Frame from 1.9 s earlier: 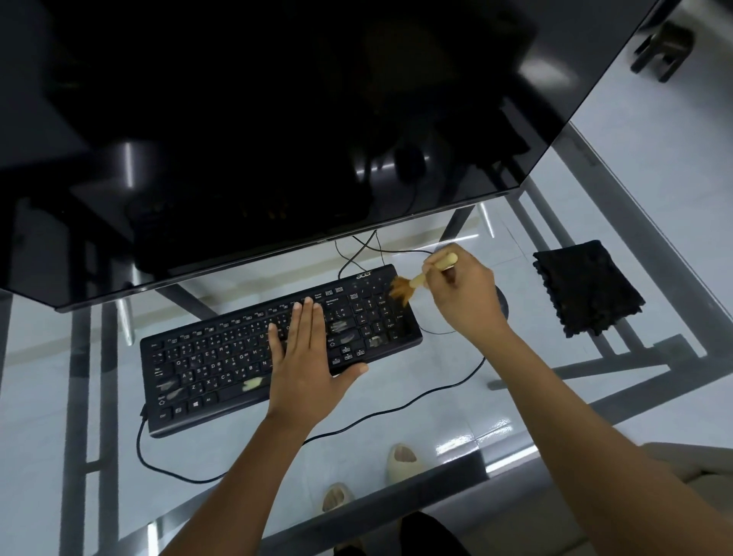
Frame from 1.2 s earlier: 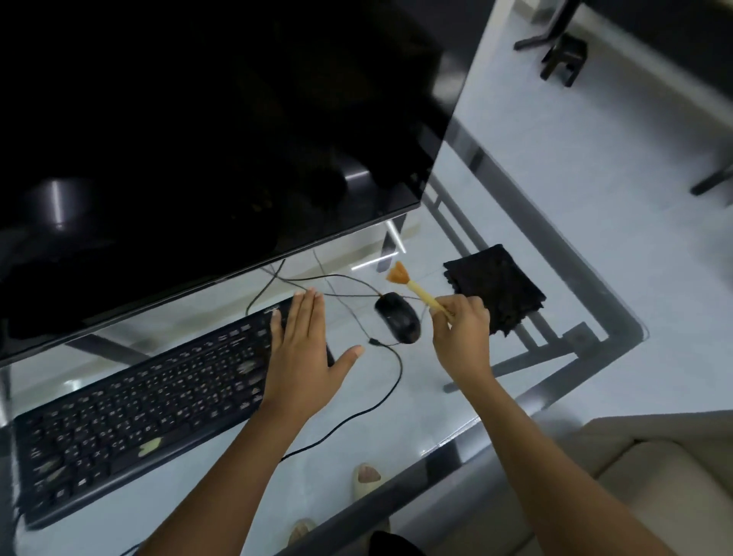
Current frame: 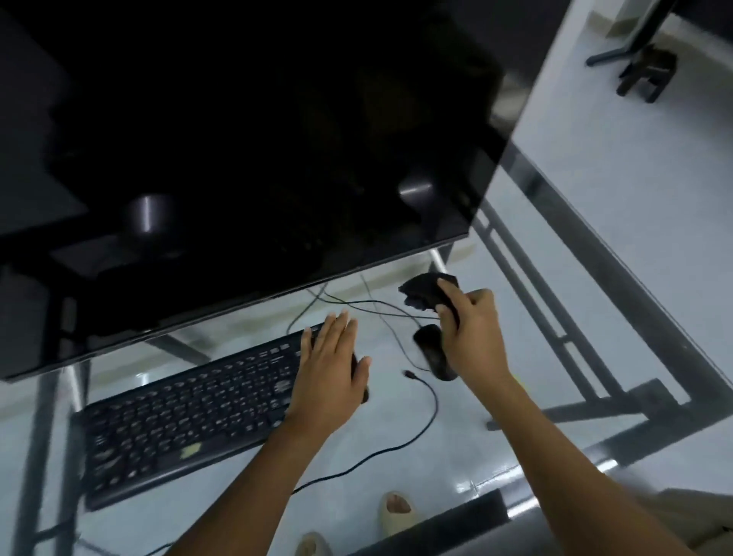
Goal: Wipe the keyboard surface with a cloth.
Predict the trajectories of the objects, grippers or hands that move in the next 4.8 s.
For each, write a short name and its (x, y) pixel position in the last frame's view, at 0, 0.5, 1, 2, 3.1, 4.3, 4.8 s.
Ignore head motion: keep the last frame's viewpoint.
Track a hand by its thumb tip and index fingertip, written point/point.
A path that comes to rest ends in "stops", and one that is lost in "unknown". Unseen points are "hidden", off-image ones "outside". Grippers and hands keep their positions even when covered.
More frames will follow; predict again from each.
black cloth: (431, 292) (218, 385) (216, 400) (239, 438) (194, 434) (121, 424) (89, 456)
left hand: (369, 352)/(353, 315) (128, 464)/(102, 417) (117, 500)/(81, 411) (113, 505)/(76, 412) (109, 506)/(75, 414) (91, 507)/(56, 403) (96, 511)/(57, 408)
right hand: (443, 306)/(444, 281) (224, 405)/(215, 375) (199, 419)/(185, 395) (220, 471)/(200, 445) (196, 449)/(165, 430) (106, 428)/(95, 416) (69, 465)/(73, 451)

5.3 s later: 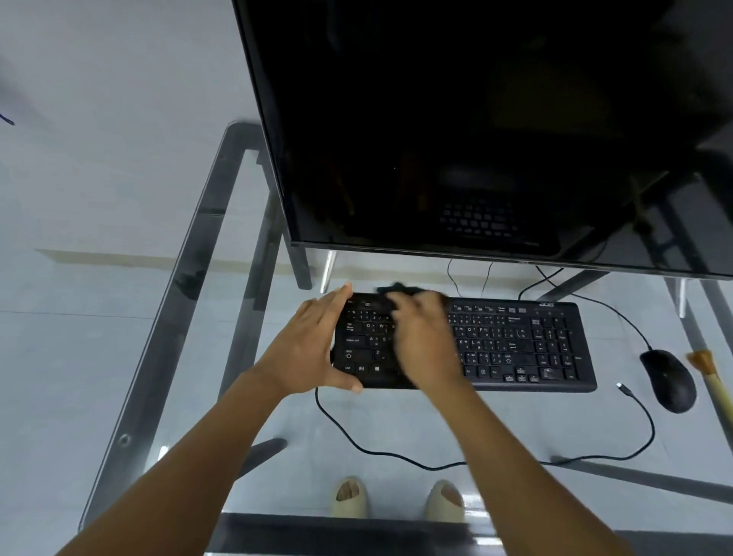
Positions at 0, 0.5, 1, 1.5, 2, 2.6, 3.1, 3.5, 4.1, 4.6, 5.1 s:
black cloth: (399, 315) (429, 342) (432, 366) (538, 362) (526, 350) (552, 319) (583, 322) (592, 352) (608, 374) (554, 342) (516, 318)
left hand: (365, 387)/(348, 283) (365, 397)/(351, 288) (363, 396)/(353, 290) (434, 371)/(416, 289) (501, 379)/(478, 302) (501, 394)/(483, 287) stops
right hand: (402, 315)/(388, 296) (428, 350)/(416, 332) (425, 400)/(400, 377) (503, 364)/(513, 364) (503, 351)/(499, 354) (558, 324)/(552, 304) (579, 336)/(573, 305) (564, 357)/(569, 324) (579, 376)/(583, 355) (528, 350)/(526, 318) (511, 329)/(495, 306)

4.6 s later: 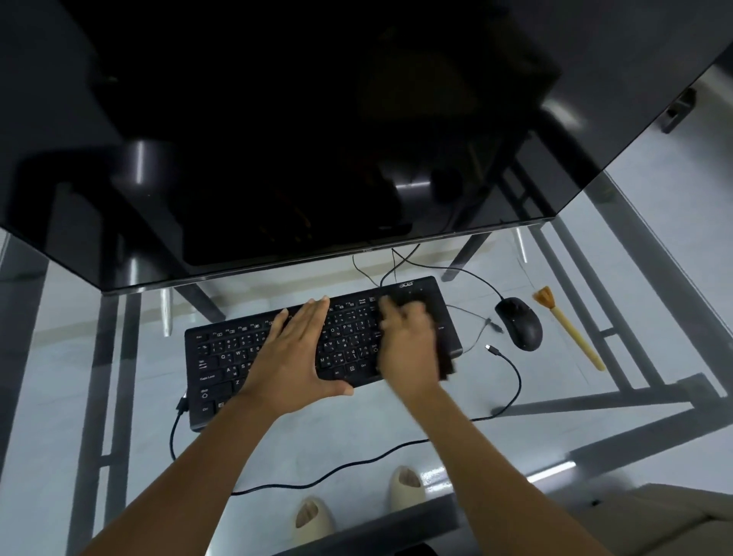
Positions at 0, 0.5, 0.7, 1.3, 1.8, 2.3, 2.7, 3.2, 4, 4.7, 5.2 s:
black cloth: (410, 319) (371, 306) (441, 294) (354, 366) (331, 354) (361, 304) (366, 298) (286, 310) (222, 392) (196, 357) (249, 317)
left hand: (359, 389)/(325, 291) (358, 387)/(319, 291) (358, 385)/(319, 290) (273, 409)/(233, 308) (265, 412)/(226, 310) (235, 420)/(195, 313) (232, 424)/(192, 316) (219, 437)/(175, 327) (205, 445)/(165, 329) stops
right hand: (389, 333)/(383, 303) (368, 318)/(350, 299) (444, 304)/(441, 281) (334, 404)/(316, 390) (336, 376)/(311, 349) (357, 313)/(354, 292) (363, 304)/(357, 291) (279, 320)/(278, 299) (221, 435)/(196, 435) (197, 384)/(171, 360) (239, 331)/(232, 310)

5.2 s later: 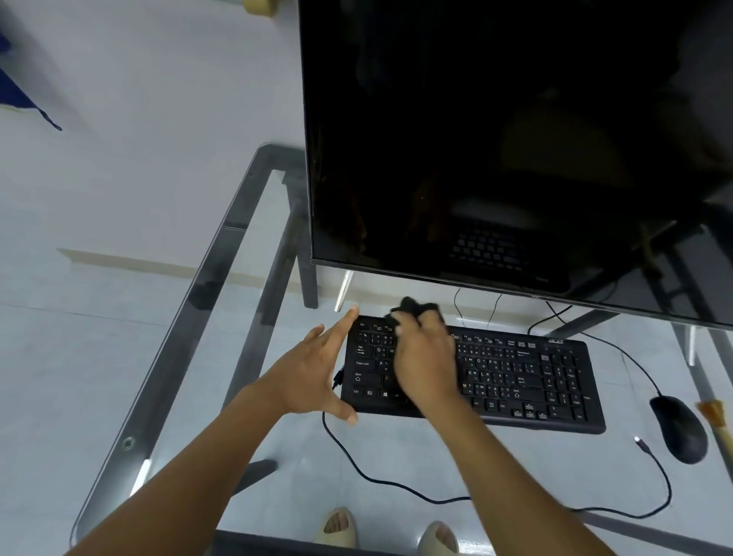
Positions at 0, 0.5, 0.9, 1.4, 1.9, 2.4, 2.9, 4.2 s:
black cloth: (417, 321) (365, 381) (372, 394) (424, 390) (551, 397) (588, 364) (530, 351) (549, 403)
left hand: (365, 420)/(356, 305) (361, 422)/(359, 307) (359, 419)/(359, 308) (404, 382)/(404, 316) (441, 366)/(420, 325) (442, 369)/(422, 328) (439, 368)/(420, 326) (529, 430)/(511, 330)
right hand: (406, 330)/(402, 309) (358, 418)/(339, 376) (357, 438)/(337, 392) (412, 412)/(401, 391) (561, 397)/(552, 367) (581, 373)/(589, 352) (509, 371)/(507, 333) (527, 453)/(527, 395)

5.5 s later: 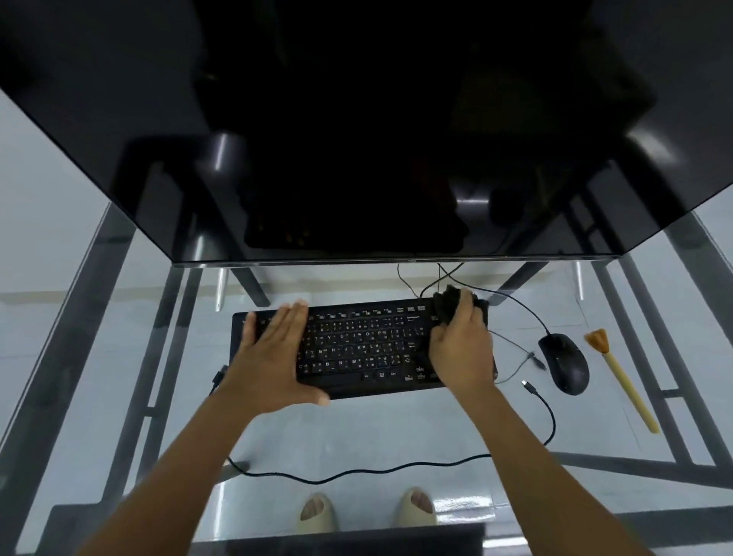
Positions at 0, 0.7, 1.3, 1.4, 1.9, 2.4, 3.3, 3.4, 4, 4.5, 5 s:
black cloth: (457, 312) (346, 322) (315, 310) (274, 330) (282, 383) (340, 364) (360, 311) (339, 333) (392, 324) (464, 307) (469, 335)
left hand: (332, 396)/(301, 296) (295, 400)/(270, 299) (246, 414)/(232, 303) (245, 417)/(228, 302) (242, 423)/(234, 306) (243, 419)/(237, 307) (242, 419)/(233, 306) (243, 420)/(233, 307) (349, 365)/(334, 306) (353, 362)/(334, 312) (359, 362)/(334, 313)
right hand: (443, 326)/(462, 291) (330, 342)/(323, 318) (292, 325)/(294, 300) (239, 368)/(236, 340) (275, 416)/(241, 389) (330, 389)/(310, 365) (344, 331)/(340, 304) (309, 360)/(304, 324) (378, 340)/(368, 310) (459, 316)/(455, 295) (446, 346)/(453, 318)

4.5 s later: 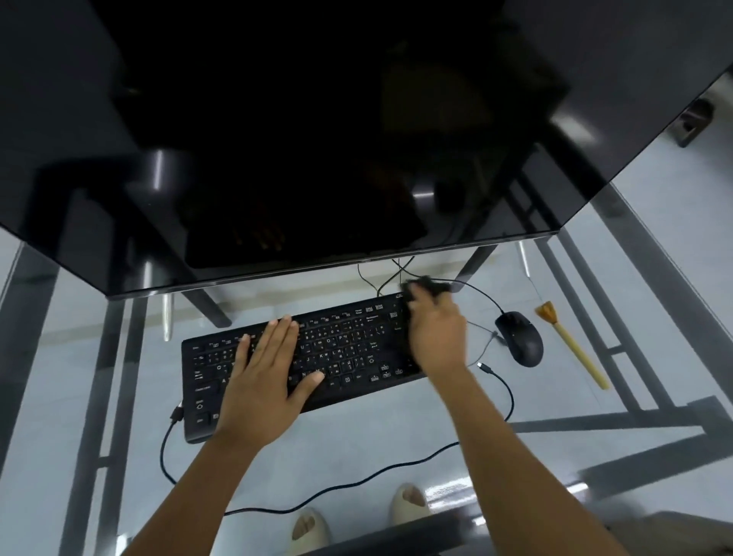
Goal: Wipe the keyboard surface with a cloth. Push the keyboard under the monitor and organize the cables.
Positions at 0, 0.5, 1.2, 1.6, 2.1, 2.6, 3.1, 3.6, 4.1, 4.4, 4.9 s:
black cloth: (424, 298) (431, 324) (369, 367) (417, 358) (611, 339) (608, 335) (624, 333) stops
black keyboard: (320, 361) (320, 361) (320, 361) (320, 361) (320, 361) (320, 361) (320, 361) (320, 361) (325, 358) (320, 329) (312, 307)
left hand: (320, 370)/(294, 323) (327, 370)/(294, 323) (344, 364)/(328, 342) (417, 330)/(426, 323) (616, 319)/(613, 313) (619, 316)/(588, 295) (435, 321)/(415, 294) (267, 376)/(224, 334) (206, 394)/(191, 384) (216, 349)/(205, 344) (229, 358)/(199, 356)
right hand: (419, 308)/(413, 288) (410, 339)/(413, 311) (364, 390)/(354, 353) (433, 344)/(426, 321) (683, 317)/(678, 308) (674, 325)/(663, 308) (511, 297)/(509, 267) (412, 333)/(409, 301) (429, 344)/(437, 340) (422, 318)/(432, 318) (425, 312)/(427, 296)

